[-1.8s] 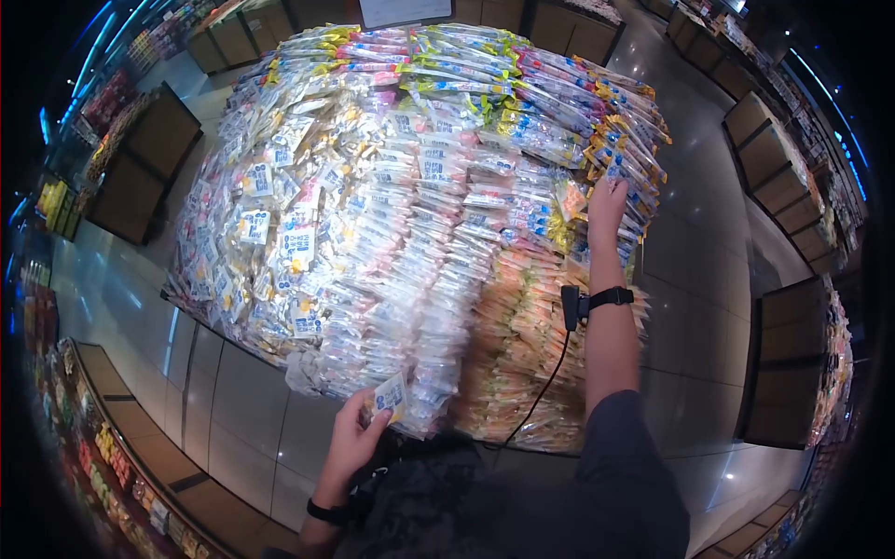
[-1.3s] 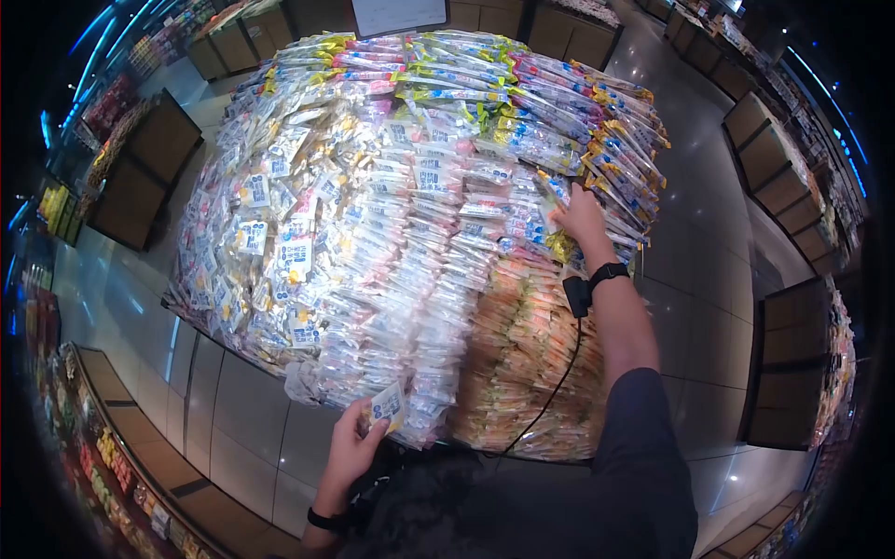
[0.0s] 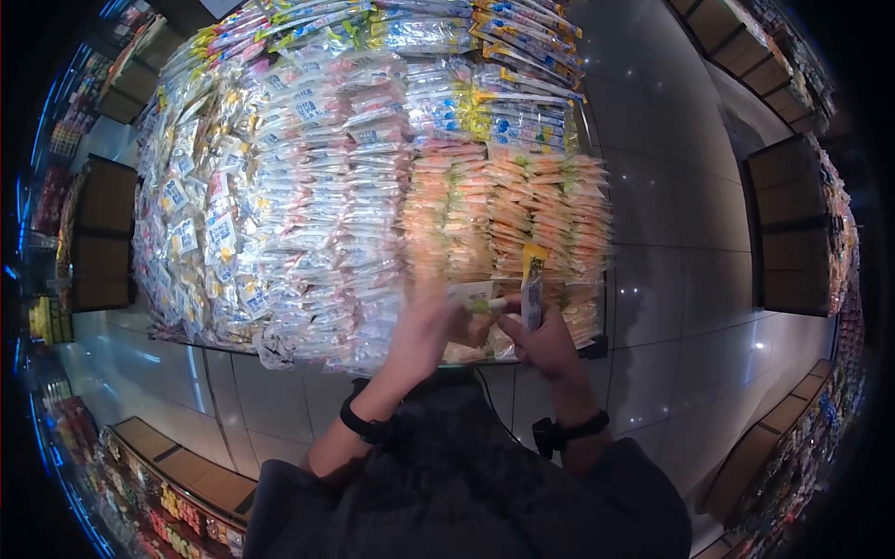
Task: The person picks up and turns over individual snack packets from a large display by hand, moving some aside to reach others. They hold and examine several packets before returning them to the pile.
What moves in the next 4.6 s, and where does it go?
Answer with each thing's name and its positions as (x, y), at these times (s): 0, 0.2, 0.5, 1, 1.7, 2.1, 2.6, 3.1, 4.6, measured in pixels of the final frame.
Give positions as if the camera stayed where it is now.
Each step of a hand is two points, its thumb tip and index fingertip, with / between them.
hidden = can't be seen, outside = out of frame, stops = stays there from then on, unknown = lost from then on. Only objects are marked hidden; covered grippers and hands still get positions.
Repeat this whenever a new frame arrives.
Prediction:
white snack packet with blue and yellow print: (468, 295) (471, 292) (474, 288) (439, 304) (436, 308) (425, 312) (429, 314) (420, 277) (392, 276)
long blue snack stick packet with yellow end: (533, 286) (507, 314) (570, 259) (578, 188) (548, 200) (548, 198) (549, 201) (411, 251) (500, 67)
small orange snack packet: (475, 321) (488, 331) (526, 267) (543, 191) (561, 188) hidden hidden hidden hidden
left hand: (455, 310)/(460, 312) (475, 325)/(473, 316) (478, 318)/(475, 298) (440, 322)/(441, 304) (438, 327)/(439, 312) (425, 329)/(427, 315) (432, 335)/(435, 322) (434, 284)/(426, 256) (389, 290)/(390, 273)
right hand: (496, 325)/(502, 312) (501, 332)/(505, 302) (544, 270)/(552, 262) (555, 199)/(575, 203) (549, 214)/(560, 202) (555, 210)/(561, 197) (563, 214)/(564, 206) (442, 267)/(418, 244) (499, 89)/(499, 87)

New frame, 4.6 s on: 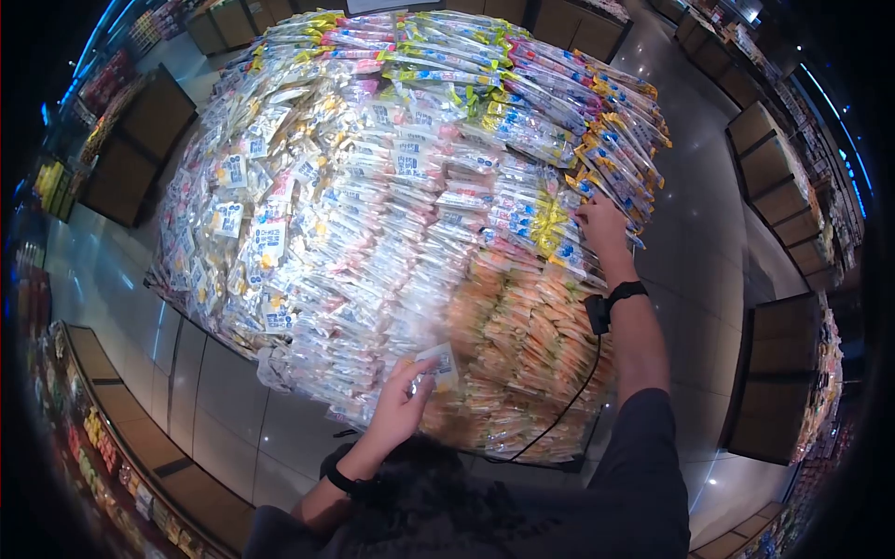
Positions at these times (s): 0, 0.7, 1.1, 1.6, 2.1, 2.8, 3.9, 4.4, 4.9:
white snack packet with blue and yellow print: (438, 366) (439, 365) (436, 366) (435, 370) (408, 348) (262, 358) (307, 342) (344, 339) (338, 323)
white and pink snack packet with blue print: hidden (585, 185) (536, 182) (535, 175) (478, 309) (412, 171) hidden hidden hidden
clear white snack packet with blue print: hidden hidden hidden hidden (435, 324) (277, 353) (326, 352) (385, 368) (417, 289)
left hand: (432, 378)/(436, 362) (434, 377)/(438, 359) (432, 381)/(438, 364) (432, 380)/(438, 363) (416, 375)/(409, 338) (265, 370)/(268, 352) (318, 385)/(307, 346) (344, 374)/(342, 352) (341, 353)/(341, 337)
right hand: (578, 216)/(579, 214) (583, 199)/(587, 196) (539, 190)/(551, 183) (544, 188)/(546, 165) (471, 319)/(468, 292) (416, 198)/(429, 182) (329, 360)/(330, 314) (392, 357)/(370, 354) (418, 303)/(421, 277)

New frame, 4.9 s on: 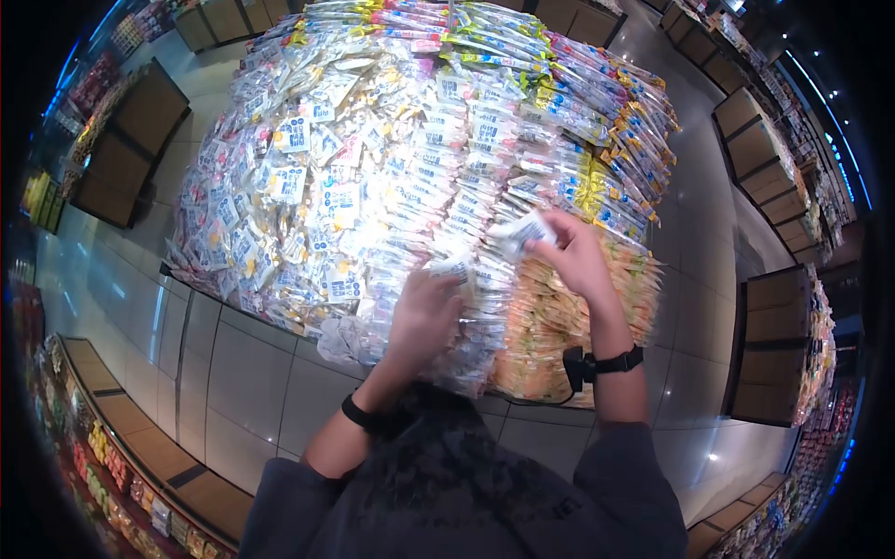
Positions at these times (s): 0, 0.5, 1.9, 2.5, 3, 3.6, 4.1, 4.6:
white snack packet with blue and yellow print: (450, 270) (407, 293) (484, 311) (582, 337) (550, 370) (522, 376) (586, 269) (575, 194)
clear white snack packet with blue print: (524, 235) (539, 164) hidden hidden hidden hidden hidden hidden
left hand: (455, 299)/(454, 283) (409, 312)/(413, 297) (469, 332)/(476, 303) (554, 354)/(555, 340) (451, 353)/(454, 345) (381, 423)/(385, 412) (353, 425)/(356, 415) (373, 393)/(376, 383)
right hand: (527, 246)/(526, 225) (553, 177)/(551, 164) (588, 245)/(584, 226) (590, 348)/(591, 329) (559, 379)/(560, 366) (532, 385)/(534, 372) (593, 277)/(599, 264) (589, 198)/(590, 189)

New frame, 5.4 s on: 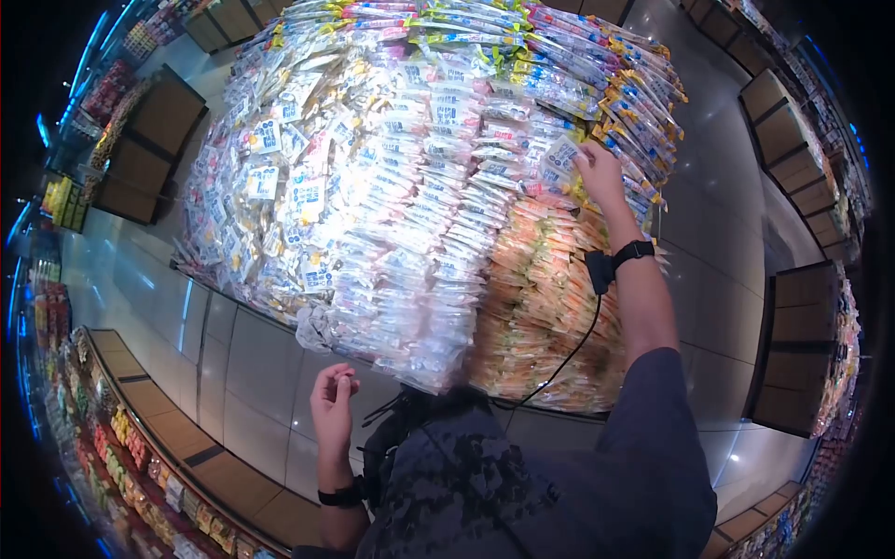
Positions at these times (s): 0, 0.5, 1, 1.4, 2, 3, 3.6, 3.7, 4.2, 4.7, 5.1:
white snack packet with blue and yellow print: (561, 158) (550, 171) (548, 175) (539, 175) (540, 165) stops
pink and white snack packet: hidden hidden hidden hidden hidden hidden hidden hidden (337, 158) (333, 148) (353, 231)
left hand: (344, 376)/(346, 365) (343, 381)/(346, 370) (348, 381)/(350, 371) (349, 377)/(351, 367) (349, 370)/(351, 360) (312, 244)/(295, 206) (301, 243)/(299, 213) (299, 248)/(297, 214) (244, 277)/(232, 247) (250, 265)/(241, 238) (260, 229)/(259, 205)
right hand: (578, 154)/(580, 143) (570, 159)/(562, 153) (564, 181)/(558, 159) (551, 182)/(553, 172) (551, 198)/(544, 191) (529, 323)/(527, 308) (365, 373)/(366, 356) (331, 352)/(331, 334) (327, 157)/(343, 155) (339, 143)/(344, 138) (366, 215)/(371, 210)

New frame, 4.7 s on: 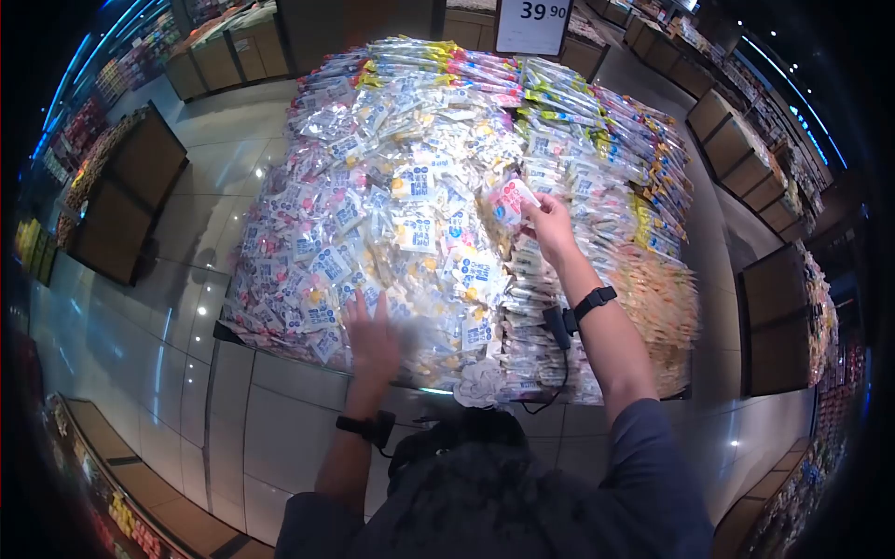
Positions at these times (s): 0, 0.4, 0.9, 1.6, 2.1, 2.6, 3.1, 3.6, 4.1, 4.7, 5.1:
pink and white snack packet: (510, 205) (567, 279) (604, 367) (653, 349) (662, 377) (657, 394) (656, 374) (694, 280) (667, 238) (637, 232) (643, 231)
left hand: (394, 327)/(382, 297) (454, 283)/(450, 256) (475, 239)/(467, 231) (638, 345)/(632, 319) (645, 374)/(640, 372) (640, 400)/(639, 388) (647, 388)/(643, 365) (659, 315)/(651, 293) (638, 268)/(640, 245) (632, 266)/(631, 245) (632, 268)/(627, 244)
right hand: (523, 202)/(520, 197) (585, 265)/(581, 261) (610, 359)/(608, 352) (665, 345)/(663, 328) (679, 373)/(680, 357) (672, 388)/(679, 371) (664, 384)/(680, 349) (693, 286)/(694, 270) (670, 246)/(667, 231) (647, 240)/(639, 228) (653, 241)/(647, 234)

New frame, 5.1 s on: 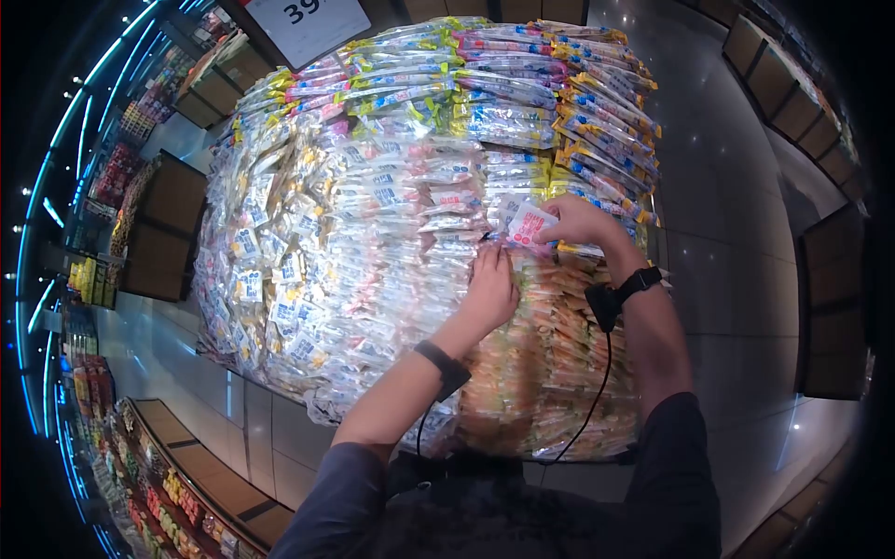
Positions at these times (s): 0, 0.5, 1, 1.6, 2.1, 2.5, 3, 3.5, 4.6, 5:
white snack packet with blue and yellow print: (506, 217) (556, 278) (555, 289) (555, 289) (555, 289) (555, 289) (555, 289) (555, 289) (555, 289) (556, 297)
pink and white snack packet: (529, 228) (590, 276) (537, 228) (536, 211) (505, 229) (499, 228) (518, 238) (520, 243) (501, 229) (501, 229)
left hand: (512, 285)/(503, 251) (512, 284)/(503, 248) (514, 286)/(513, 249) (513, 283)/(496, 249) (517, 292)/(506, 254) (515, 291)/(512, 250) (514, 290)/(510, 263) (507, 278)/(505, 253) (468, 404)/(482, 363) (440, 431)/(445, 394)
right hand: (541, 244)/(544, 229) (589, 293)/(585, 262) (542, 236)/(541, 215) (536, 220)/(539, 204) (516, 230)/(513, 225) (504, 235)/(497, 229) (532, 237)/(537, 224) (540, 252)/(543, 250) (537, 224)/(538, 198) (562, 308)/(563, 270)

